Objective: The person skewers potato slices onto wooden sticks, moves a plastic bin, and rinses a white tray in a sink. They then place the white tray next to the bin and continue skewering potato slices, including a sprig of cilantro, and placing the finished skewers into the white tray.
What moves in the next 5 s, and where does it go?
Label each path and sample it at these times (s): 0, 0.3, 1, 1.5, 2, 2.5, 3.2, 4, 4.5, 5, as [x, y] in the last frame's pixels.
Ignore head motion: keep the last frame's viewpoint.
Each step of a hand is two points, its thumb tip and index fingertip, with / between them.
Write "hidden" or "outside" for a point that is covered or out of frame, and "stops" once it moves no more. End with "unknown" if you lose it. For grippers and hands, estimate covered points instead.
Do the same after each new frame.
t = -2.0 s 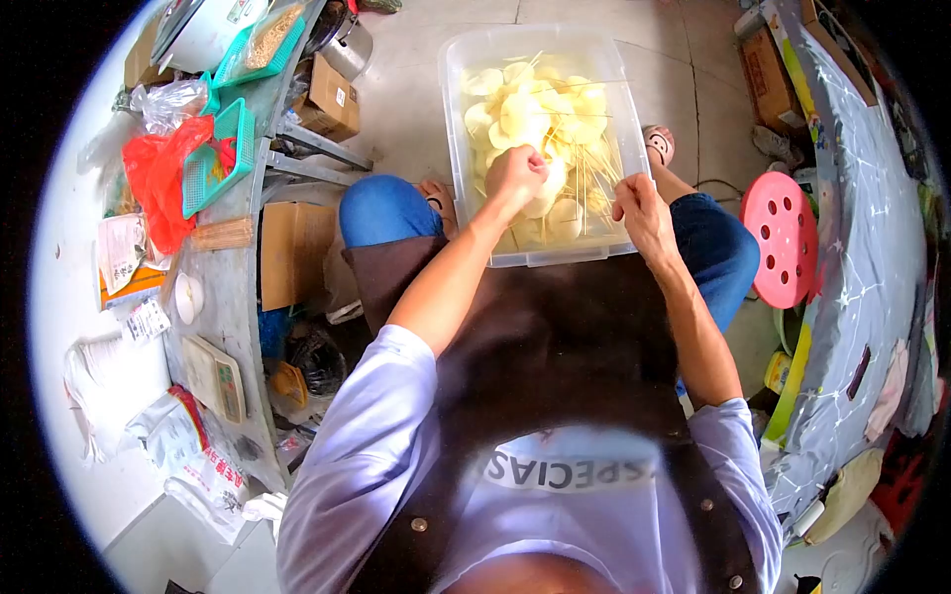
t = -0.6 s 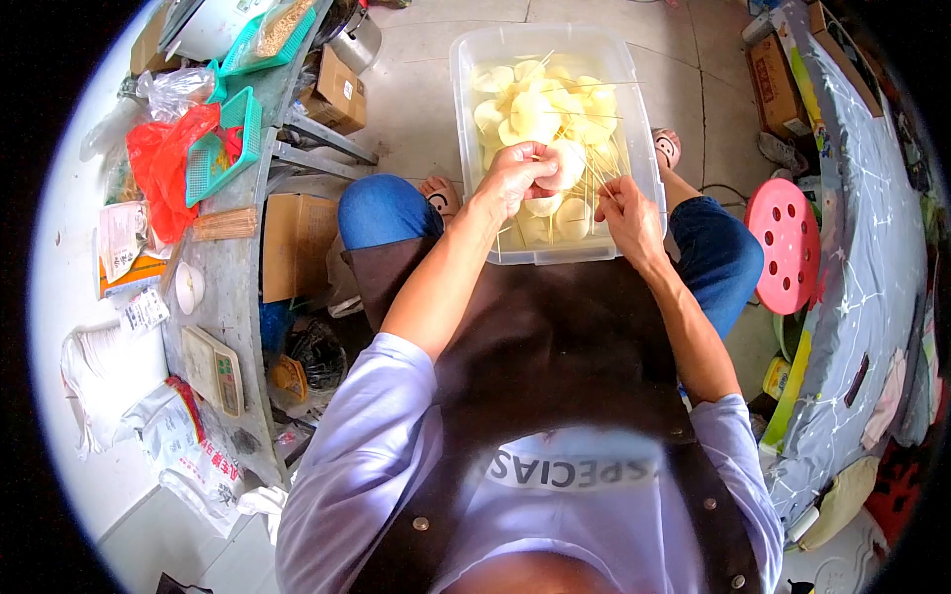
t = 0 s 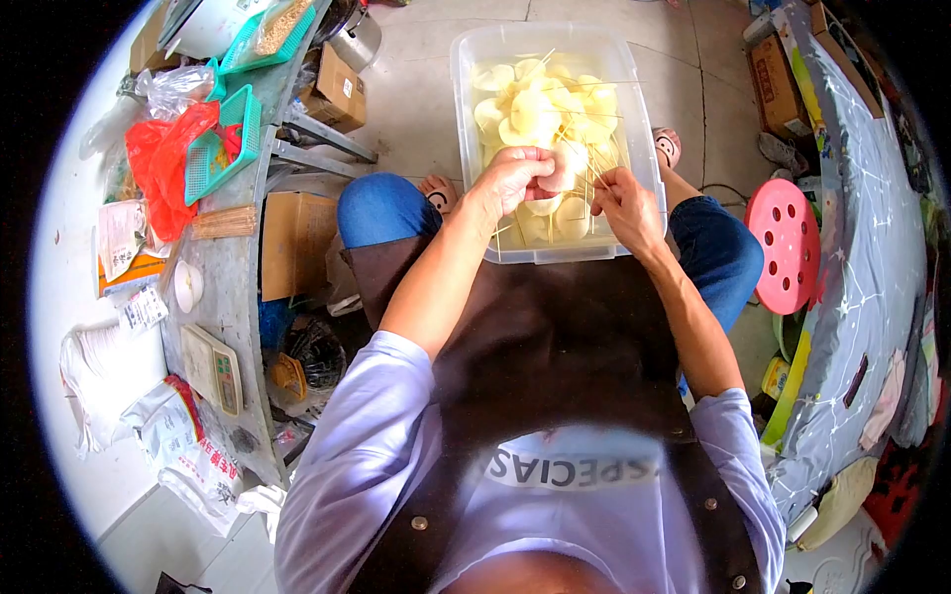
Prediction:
bunch of wooden skewers: [599, 178] [595, 173] [623, 161] [648, 137] [647, 135] [645, 137] [643, 132] [644, 134] [653, 138] [657, 144]
small stack of potato slices: hidden hidden hidden hidden hidden hidden hidden [562, 72] [568, 47] outside
left hand: [554, 163]/[559, 161] [557, 165]/[562, 163] [521, 88]/[522, 79] [606, 94]/[586, 103] [589, 67]/[588, 65] [564, 78]/[571, 77] [551, 96]/[535, 86] [559, 78]/[555, 80] [564, 42]/[565, 34] outside
right hand: [603, 190]/[602, 186] [596, 183]/[596, 184] [637, 183]/[636, 184] [654, 166]/[646, 173] [655, 166]/[647, 169] [655, 168]/[647, 167] [654, 164]/[646, 164] [655, 162]/[647, 164] [659, 166]/[649, 168] [660, 171]/[650, 170]

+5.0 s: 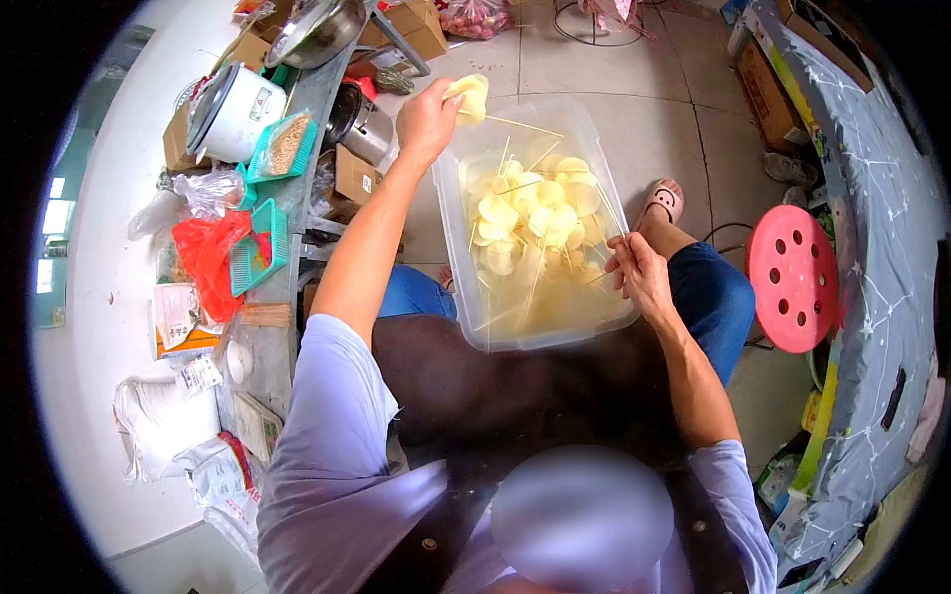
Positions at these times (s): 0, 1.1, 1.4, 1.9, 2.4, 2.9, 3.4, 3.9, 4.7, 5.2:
bunch of wooden skewers: [614, 220] [589, 253] [580, 254] [583, 254] [581, 256] [572, 249] [562, 261] [546, 266] stops
small stack of potato slices: [468, 98] [492, 219] [492, 214] [489, 220] [491, 228] [480, 222] [515, 229] [512, 234] [517, 224] [520, 233]
left hand: [459, 98]/[453, 87] [491, 208]/[498, 198] [490, 214]/[484, 188] [495, 224]/[486, 187] [498, 235]/[495, 226] [477, 217]/[477, 208] [508, 237]/[503, 213] [517, 239]/[513, 220] [506, 224]/[505, 213] [509, 229]/[517, 224]
right hand: [619, 247]/[612, 247] [594, 280]/[588, 281] [588, 284]/[582, 286] [594, 283]/[592, 276] [593, 280]/[592, 275] [589, 279]/[586, 268] [563, 274]/[563, 258] [544, 274]/[547, 260] [571, 277]/[573, 268] [561, 274]/[564, 266]

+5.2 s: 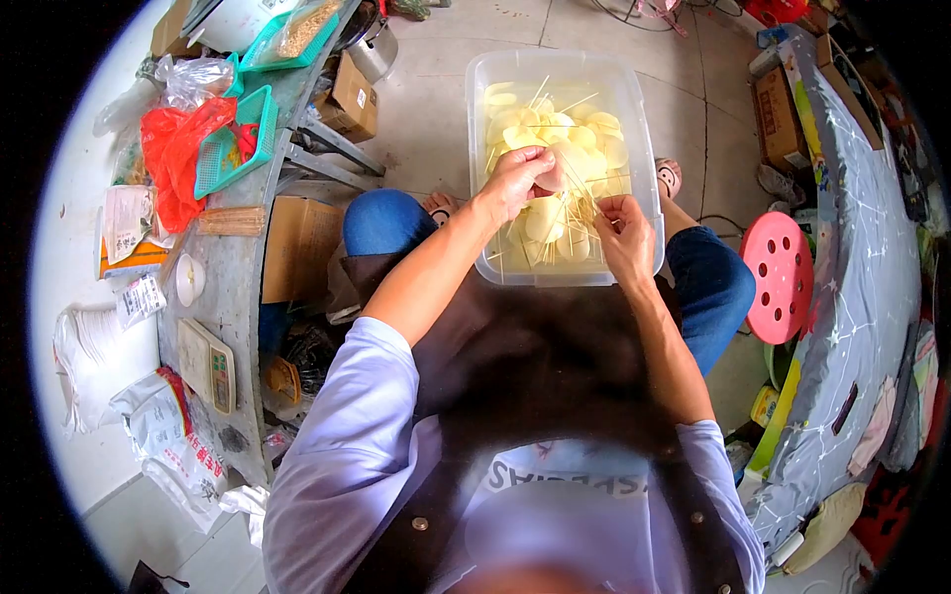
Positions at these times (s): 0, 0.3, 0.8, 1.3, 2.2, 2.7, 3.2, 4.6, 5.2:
bunch of wooden skewers: [594, 205] [597, 206] [605, 185] [616, 205] [602, 204] [602, 210] [595, 209] hidden hidden
small stack of potato slices: [559, 166] [561, 171] [587, 159] [599, 181] hidden hidden hidden hidden hidden
round potato slice: hidden hidden [543, 180] [551, 191] [546, 161] [557, 173] [556, 178] hidden hidden
left hand: [555, 158]/[560, 157] [549, 160]/[556, 162] [530, 153]/[529, 140] [551, 193]/[546, 172] [540, 152]/[542, 141] [554, 164]/[560, 152] [545, 166]/[553, 159] [552, 161]/[560, 161] [581, 185]/[583, 162]
right hand: [601, 215]/[604, 208] [602, 214]/[606, 205] [611, 193]/[614, 183] [619, 216]/[623, 209] [613, 215]/[616, 209] [608, 218]/[611, 214] [605, 216]/[605, 210] [676, 179]/[674, 158] [655, 201]/[649, 179]

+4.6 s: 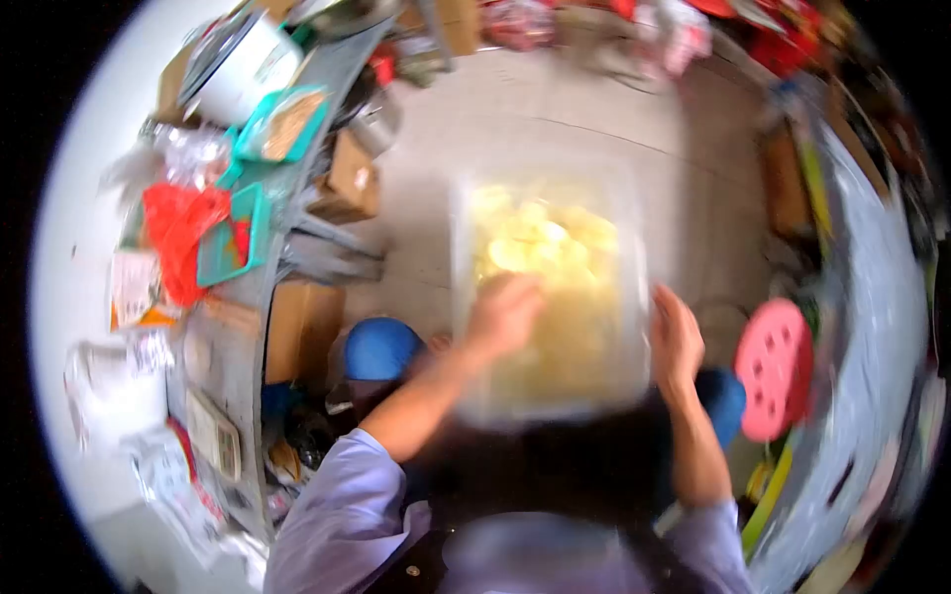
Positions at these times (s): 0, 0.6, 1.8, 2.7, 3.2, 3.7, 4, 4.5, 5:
left hand: [530, 302]/[538, 302] [560, 323]/[564, 299] outside outside outside outside outside outside unknown
right hand: [662, 314]/[661, 292] [639, 332]/[635, 308] [699, 198]/[684, 208] [230, 459]/[239, 451] [217, 560]/[223, 557] outside outside outside outside

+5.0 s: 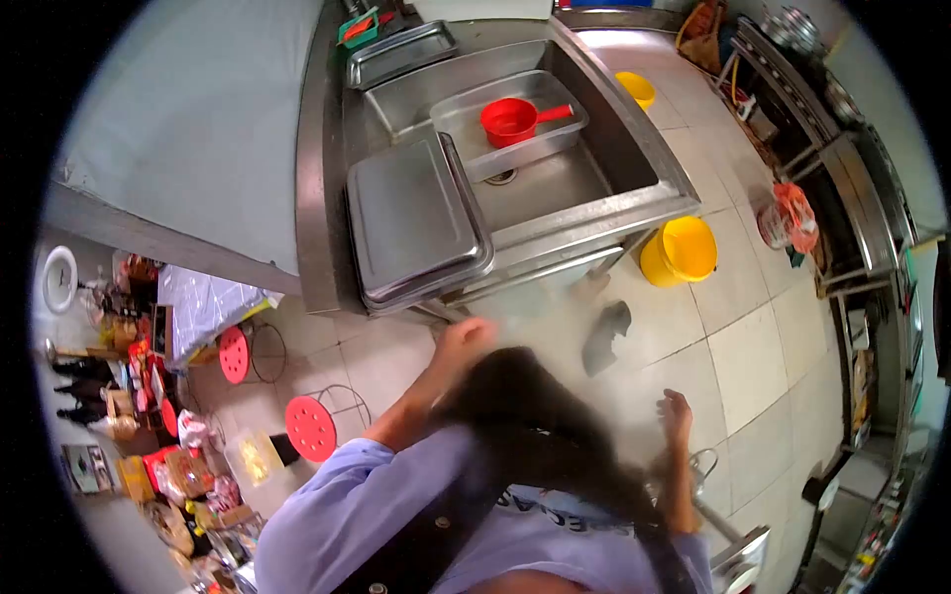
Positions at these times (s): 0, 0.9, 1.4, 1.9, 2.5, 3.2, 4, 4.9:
white plastic tray: hidden outside outside outside outside [553, 329] [416, 551] [260, 454]
left hand: [486, 333]/[494, 329] [557, 189]/[558, 178] [548, 203]/[540, 189] [545, 216]/[540, 197] [545, 205]/[539, 196] [580, 327]/[568, 313] [532, 543]/[528, 541] [406, 553]/[407, 551]
right hand: [667, 400]/[666, 392] [613, 105]/[606, 99] [556, 17]/outside [545, 1]/outside outside [820, 233]/[820, 217] [438, 502]/[430, 506] [249, 431]/[240, 426]

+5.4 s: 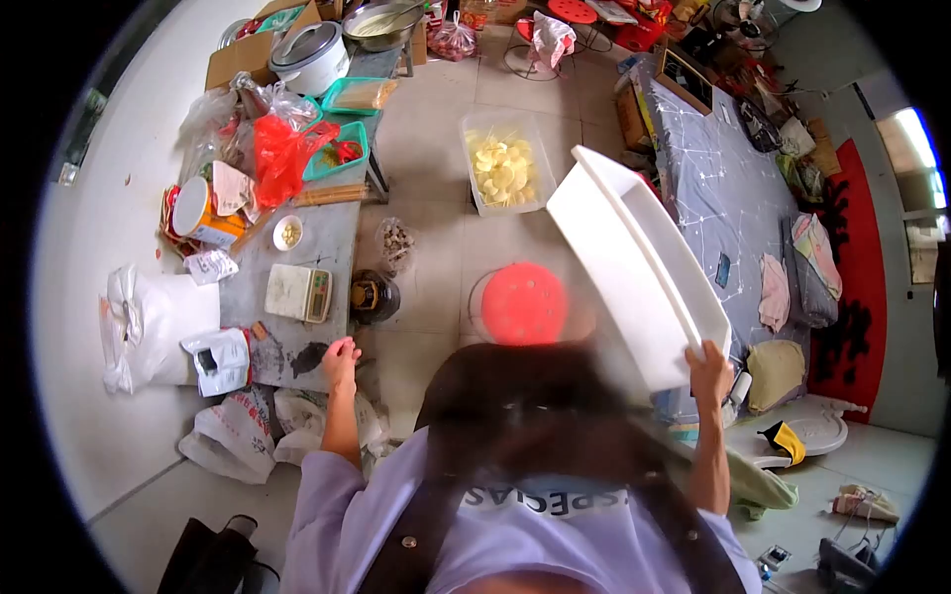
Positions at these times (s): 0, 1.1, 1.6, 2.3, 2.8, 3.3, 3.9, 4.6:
white plastic tray: [642, 264] [559, 106] [547, 137] [560, 140] stops
bunch of potato skewers: hidden hidden hidden hidden [498, 168] [512, 188] [499, 151] [488, 154]
left hand: [349, 340]/[352, 338] [501, 134]/[501, 133] [492, 148]/[494, 144] [485, 144]/[484, 140] [495, 178]/[495, 174] [512, 193]/[511, 193] [509, 163]/[512, 165] [491, 166]/[487, 164]
right hand: [688, 354]/[702, 348] [576, 130]/[578, 126] [548, 174]/[551, 169] [512, 135]/[509, 123] [500, 154]/[501, 149] [526, 158]/[526, 161] [512, 177]/[513, 178] [497, 166]/[495, 169]

